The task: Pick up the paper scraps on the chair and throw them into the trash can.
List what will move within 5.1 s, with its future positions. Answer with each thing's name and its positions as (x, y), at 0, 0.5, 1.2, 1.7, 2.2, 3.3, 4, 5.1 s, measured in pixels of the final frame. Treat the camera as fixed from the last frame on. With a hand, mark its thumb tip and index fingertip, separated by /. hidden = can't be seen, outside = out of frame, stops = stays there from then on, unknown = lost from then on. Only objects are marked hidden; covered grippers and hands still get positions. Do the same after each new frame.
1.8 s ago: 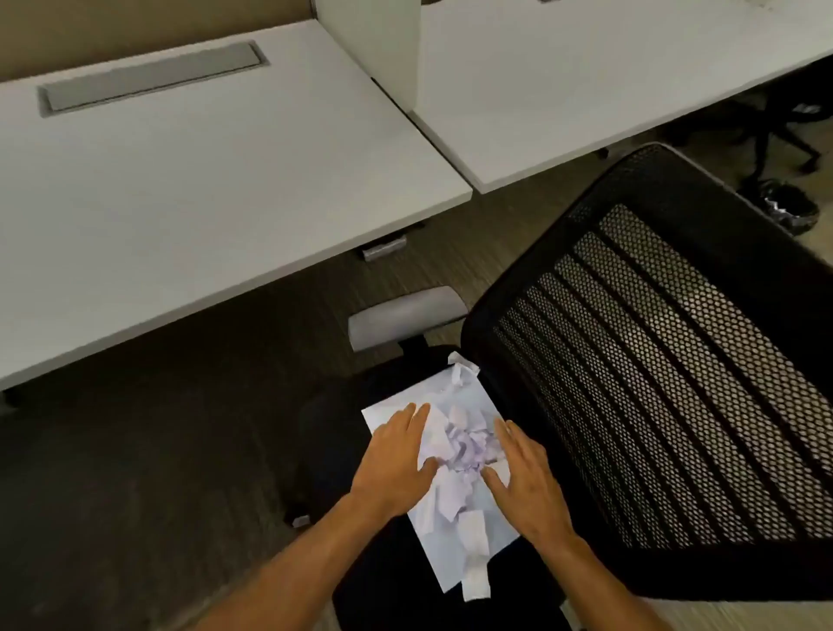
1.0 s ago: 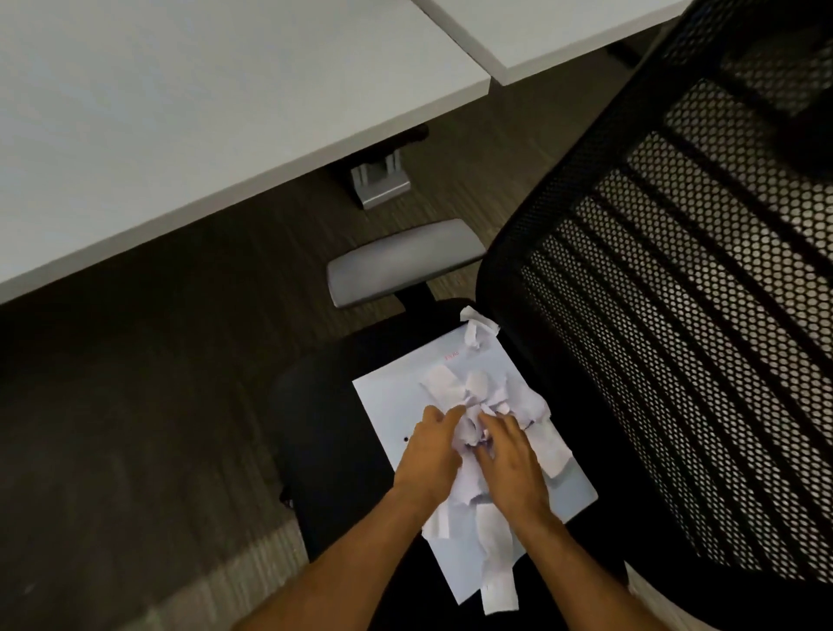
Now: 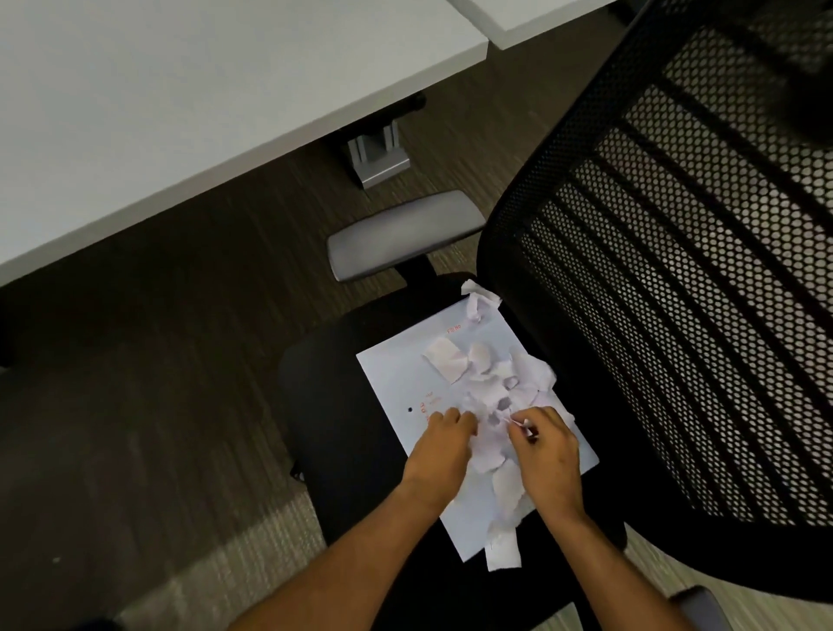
small white paper scrap: (469, 419) (412, 437) outside outside outside hidden hidden hidden
crumpled white paper scraps: (523, 425) (485, 440) outside outside outside hidden hidden hidden
crumpled white paper wad: (446, 359) (446, 359) (446, 359) (446, 359) (446, 359) (446, 359) (489, 394) (410, 411)
torn white paper scraps: hidden hidden hidden hidden hidden (481, 431) (502, 420) (452, 464)
left hand: (464, 444)/(474, 425) (398, 448)/(398, 442) outside outside outside (425, 420)/(419, 373) (480, 403)/(487, 376) (394, 406)/(408, 396)
right hand: (515, 426)/(513, 424) (466, 435)/(465, 431) outside outside outside (516, 434)/(515, 413) (477, 424)/(511, 378) (446, 465)/(447, 467)

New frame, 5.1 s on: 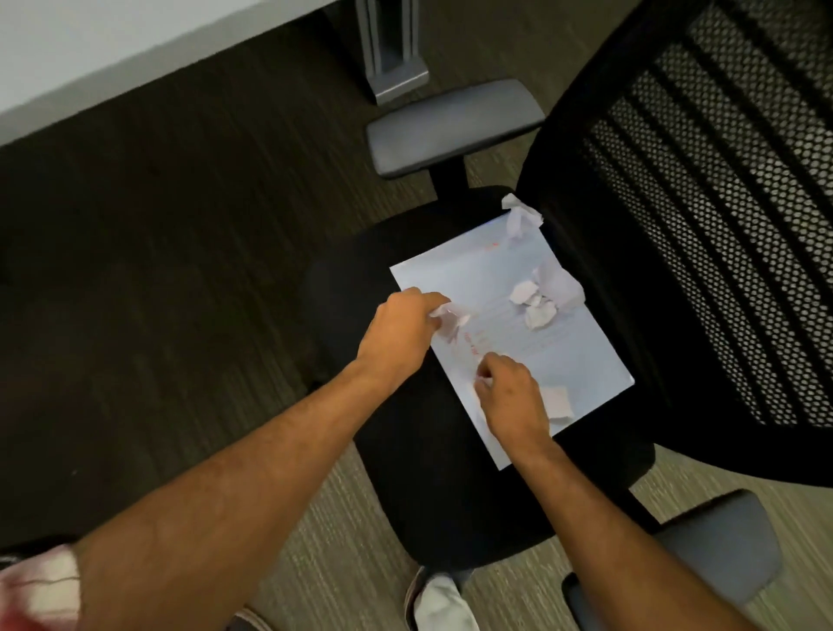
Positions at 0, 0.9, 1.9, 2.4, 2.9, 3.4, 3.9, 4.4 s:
crumpled white paper wad: (450, 320) outside outside hidden hidden hidden hidden hidden
torn white paper scraps: (487, 377) (19, 556) outside hidden hidden hidden hidden hidden
twisted white paper scrap: (521, 216) (521, 216) (521, 216) (521, 216) (521, 216) (521, 216) (521, 213) (499, 273)
crumpled white paper scrap: (560, 286) (560, 286) (560, 286) (560, 286) (560, 286) (560, 286) (533, 294) (544, 308)
left hand: (433, 314)/(447, 305) outside outside (3, 540)/outside (302, 347)/(297, 313) (502, 247)/(505, 199) (504, 231)/(537, 209) (484, 277)/(498, 261)
right hand: (482, 378)/(483, 379) (7, 538)/outside outside (60, 496)/(52, 484) (404, 327)/(398, 313) (510, 312)/(542, 266) (531, 327)/(534, 303) (555, 323)/(552, 319)

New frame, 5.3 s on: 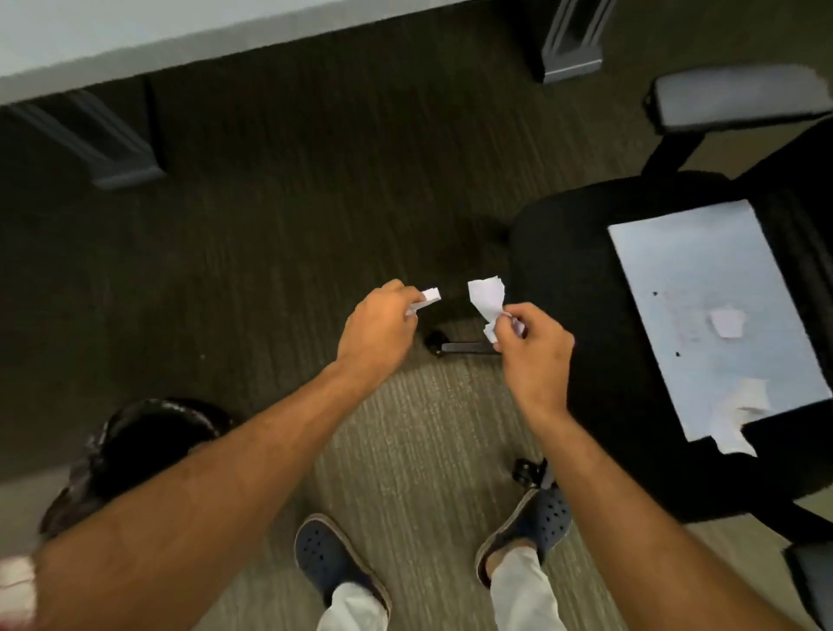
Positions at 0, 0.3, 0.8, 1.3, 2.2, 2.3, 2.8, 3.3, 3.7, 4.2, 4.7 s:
twisted white paper scrap: (424, 299) (235, 361) (116, 472) hidden hidden hidden hidden hidden hidden hidden hidden
crumpled white paper scrap: (489, 303) (263, 352) (135, 464) (130, 476) hidden hidden hidden hidden hidden hidden hidden
small folded paper scrap: (728, 323) (728, 323) (728, 323) (728, 323) (728, 323) (728, 323) (736, 329) (691, 327) (624, 324) (360, 318) (118, 453)
long white paper strip: (739, 415) (739, 415) (739, 415) (739, 415) (739, 415) (739, 415) (730, 412) (707, 428) (712, 397) (457, 329) (190, 434)
left hand: (408, 310)/(421, 299) (215, 377)/(228, 358) (105, 492)/(108, 473) (132, 480)/(105, 453) (609, 311)/(609, 265) (656, 307)/(656, 261) (705, 337)/(756, 317) (669, 329)/(689, 319) (612, 331)/(632, 319) (364, 332)/(370, 310) (125, 462)/(124, 440)
right hand: (504, 318)/(492, 317) (289, 355)/(284, 359) (156, 462)/(160, 464) (183, 452)/(192, 431) (747, 313)/(737, 306) (765, 338)/(763, 328) (712, 446)/(742, 363) (713, 413)/(708, 359) (703, 406)/(711, 402) (450, 322)/(459, 317) (191, 430)/(190, 426)

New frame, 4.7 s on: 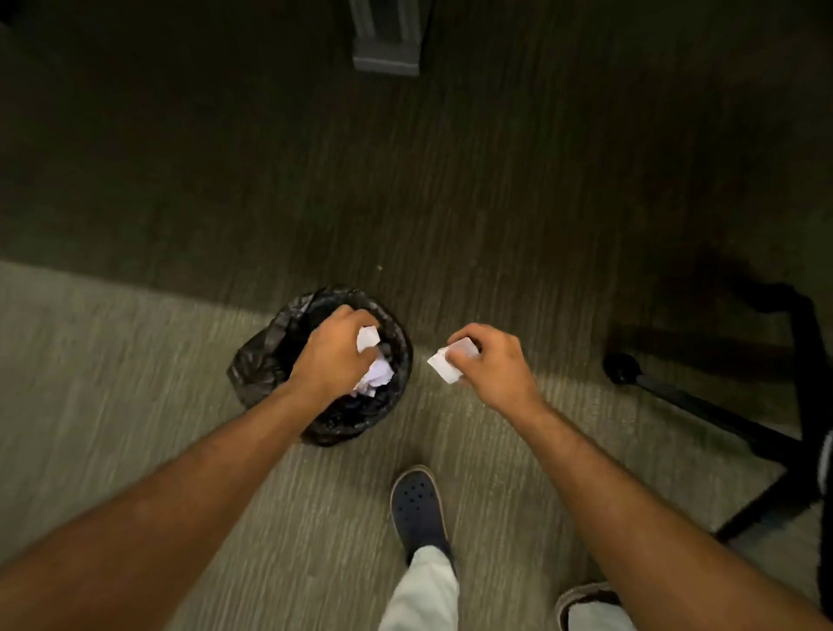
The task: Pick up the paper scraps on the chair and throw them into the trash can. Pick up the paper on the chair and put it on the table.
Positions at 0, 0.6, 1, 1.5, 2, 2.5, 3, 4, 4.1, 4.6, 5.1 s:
small folded paper scrap: (367, 340) (337, 371) hidden hidden hidden hidden hidden hidden hidden hidden hidden
long white paper strip: (452, 360) (355, 369) hidden hidden hidden hidden hidden hidden hidden hidden hidden
left hand: (371, 352)/(375, 330) (340, 372)/(326, 337) (546, 351)/(538, 310) outside outside outside unknown
right hand: (452, 356)/(448, 351) (405, 367)/(403, 341) (653, 370)/(651, 347) outside outside outside unknown

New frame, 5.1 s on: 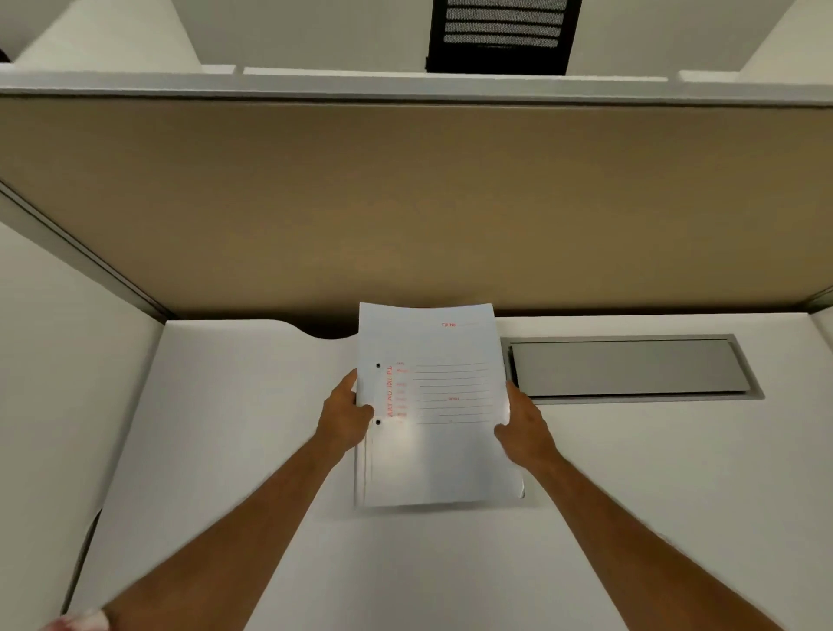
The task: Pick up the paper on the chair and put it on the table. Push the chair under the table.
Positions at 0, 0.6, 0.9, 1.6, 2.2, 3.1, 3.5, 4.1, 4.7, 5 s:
left hand: (379, 404)/(368, 371) (382, 422)/(360, 393) (388, 482)/(358, 436) outside unknown
right hand: (499, 430)/(506, 383) (491, 442)/(515, 395) (532, 510)/(555, 448) outside unknown

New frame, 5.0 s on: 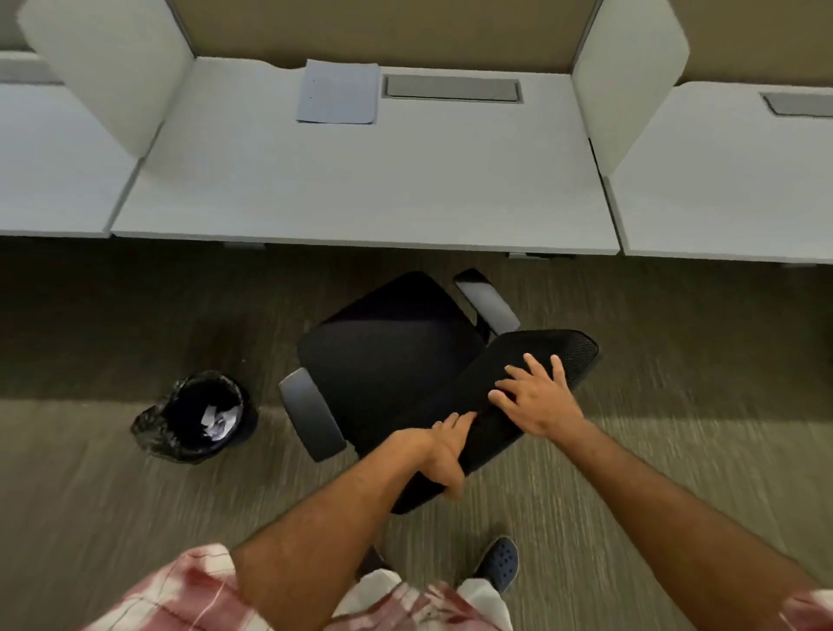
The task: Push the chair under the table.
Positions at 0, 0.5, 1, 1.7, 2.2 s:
left hand: (454, 494)/(472, 410) (315, 422)/(311, 417) (288, 412)/(284, 418) (248, 327)/(247, 332) (237, 252)/(237, 264)
right hand: (493, 390)/(495, 387) (441, 393)/(455, 392) (418, 390)/(442, 391) (376, 327)/(397, 331) (355, 264)/(375, 274)

